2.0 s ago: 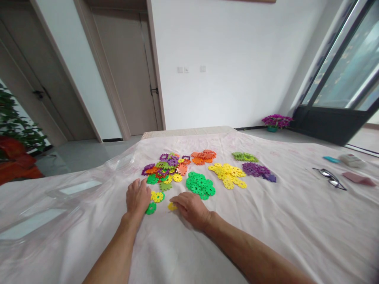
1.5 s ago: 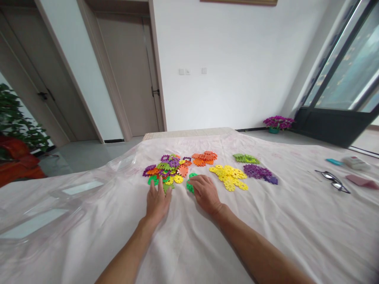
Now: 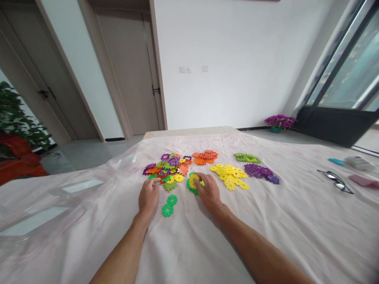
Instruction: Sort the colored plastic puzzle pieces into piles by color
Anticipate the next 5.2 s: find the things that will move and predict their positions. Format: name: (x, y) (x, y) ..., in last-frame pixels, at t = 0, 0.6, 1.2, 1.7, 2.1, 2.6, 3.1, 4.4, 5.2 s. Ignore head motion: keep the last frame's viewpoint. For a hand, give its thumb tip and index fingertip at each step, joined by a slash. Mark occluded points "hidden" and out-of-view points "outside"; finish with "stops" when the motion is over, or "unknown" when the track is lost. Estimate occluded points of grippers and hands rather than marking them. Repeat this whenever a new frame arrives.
yellow round gear piece: (201, 183) (202, 182) (201, 183) (210, 173) (221, 171) hidden hidden hidden hidden
yellow round gear piece: (194, 181) (201, 179) (199, 182) (207, 171) (219, 169) hidden hidden hidden hidden
right hand: (196, 180)/(194, 176) (202, 179)/(202, 175) (200, 182)/(202, 180) (208, 172)/(209, 171) (220, 171)/(217, 166) (173, 218)/(164, 207) (169, 218)/(166, 203) (168, 215)/(168, 210) (200, 179)/(197, 174)

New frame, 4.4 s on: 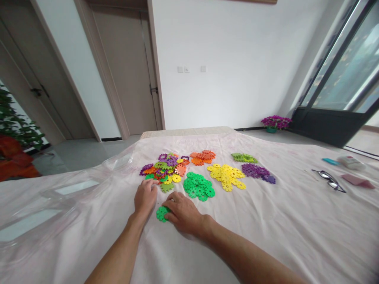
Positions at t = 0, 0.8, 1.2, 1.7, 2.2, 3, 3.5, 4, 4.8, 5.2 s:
yellow round gear piece: (176, 178) (176, 178) (176, 178) (178, 181) (178, 190) (177, 200) (178, 201) (225, 169) hidden hidden
yellow round gear piece: hidden hidden hidden hidden (176, 185) (175, 193) (175, 193) (175, 193) (173, 194) (175, 196)
lime green square toothed piece: (167, 187) (167, 187) (170, 186) hidden hidden (164, 193) stops
left hand: (153, 186)/(158, 183) (153, 186)/(158, 183) (169, 188)/(173, 181) (180, 190)/(182, 181) (175, 204)/(181, 195) (153, 188)/(158, 186) (151, 187)/(155, 186) (152, 187)/(157, 186) (160, 188)/(162, 182) (165, 192)/(168, 184)
right hand: (165, 216)/(165, 211) (198, 179)/(195, 174) (185, 195)/(178, 194) (187, 195)/(181, 197) (185, 192)/(180, 189) (176, 204)/(176, 196) (177, 202)/(179, 201) (221, 168)/(221, 163) (174, 202)/(170, 193) (175, 197)/(176, 198)

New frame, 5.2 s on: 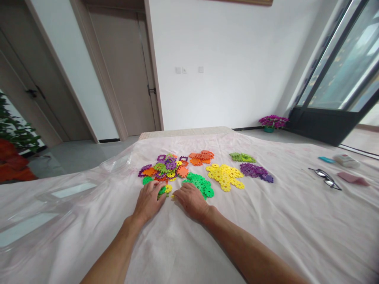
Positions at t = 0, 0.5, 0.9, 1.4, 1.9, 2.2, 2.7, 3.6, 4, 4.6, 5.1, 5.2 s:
yellow round gear piece: (168, 189) (172, 194) (174, 195) (169, 196) (171, 197) (171, 197) (170, 197) (171, 193) hidden hidden hidden hidden
green round gear piece: (162, 191) (166, 196) (168, 196) (163, 189) (163, 191) (164, 191) (164, 191) (165, 193) stops
lime green square toothed piece: (164, 196) (165, 199) (167, 200) (169, 203) stops
left hand: (164, 193)/(166, 184) (172, 196)/(173, 191) (170, 199)/(174, 187) (160, 189)/(165, 182) (163, 192)/(168, 186) (164, 193)/(169, 188) (164, 193)/(169, 188) (170, 196)/(173, 190) stops
right hand: (174, 198)/(175, 199) (175, 197)/(173, 196) (175, 198)/(173, 193) (173, 201)/(169, 193) (173, 203)/(170, 193) (173, 203)/(172, 195) (169, 209)/(168, 193) (173, 201)/(170, 194) stops

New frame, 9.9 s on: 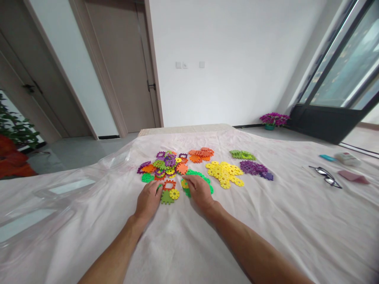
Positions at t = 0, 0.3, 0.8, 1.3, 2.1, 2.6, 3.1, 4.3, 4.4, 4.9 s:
yellow round gear piece: (174, 194) (174, 194) (174, 194) (173, 193) (225, 166) hidden hidden hidden hidden hidden
yellow round gear piece: (185, 184) (197, 175) (212, 168) hidden hidden hidden hidden hidden hidden hidden
green round gear piece: (160, 187) (159, 187) (159, 187) (159, 186) (161, 187) (169, 187) (177, 187) hidden hidden hidden
lime green square toothed piece: (167, 198) (167, 198) (167, 198) (167, 198) (167, 198) (169, 200) (172, 201) (173, 197) (174, 195) (190, 176)
left hand: (161, 187)/(165, 186) (161, 187)/(164, 185) (161, 188)/(164, 181) (161, 187)/(163, 179) (160, 187)/(164, 179) (167, 189)/(168, 175) (174, 194)/(176, 182) (177, 199)/(182, 185) (177, 199)/(182, 185) (172, 194)/(179, 184)
right hand: (187, 181)/(182, 179) (200, 172)/(195, 170) (213, 169)/(208, 166) (175, 197)/(174, 196) (224, 167)/(222, 160) (179, 191)/(174, 185) (182, 186)/(181, 188) (178, 197)/(177, 202) (180, 195)/(179, 200) (196, 174)/(194, 176)

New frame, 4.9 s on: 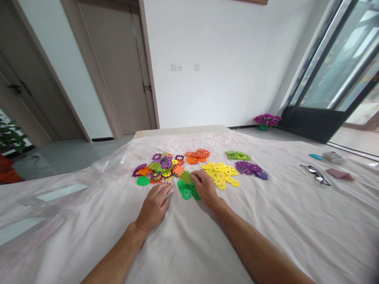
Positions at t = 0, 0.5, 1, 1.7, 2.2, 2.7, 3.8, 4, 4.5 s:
lime green square toothed piece: (187, 177) (221, 162) (218, 158) stops
orange square frame piece: (166, 185) (165, 185) (163, 186) (163, 196) (160, 196) (166, 203) (191, 166) (201, 154) hidden
left hand: (168, 196)/(175, 186) (168, 199)/(176, 194) (167, 198)/(174, 192) (166, 195)/(169, 192) (166, 192)/(168, 191) (164, 188)/(165, 186) (165, 189)/(167, 184) (166, 191)/(169, 185) (166, 190)/(173, 184)
right hand: (192, 176)/(190, 178) (223, 164)/(223, 162) (211, 170)/(207, 166) (205, 174)/(199, 172) (202, 176)/(196, 174) (178, 195)/(172, 194) (194, 172)/(193, 168) (198, 172)/(198, 167) (186, 184)/(184, 177)

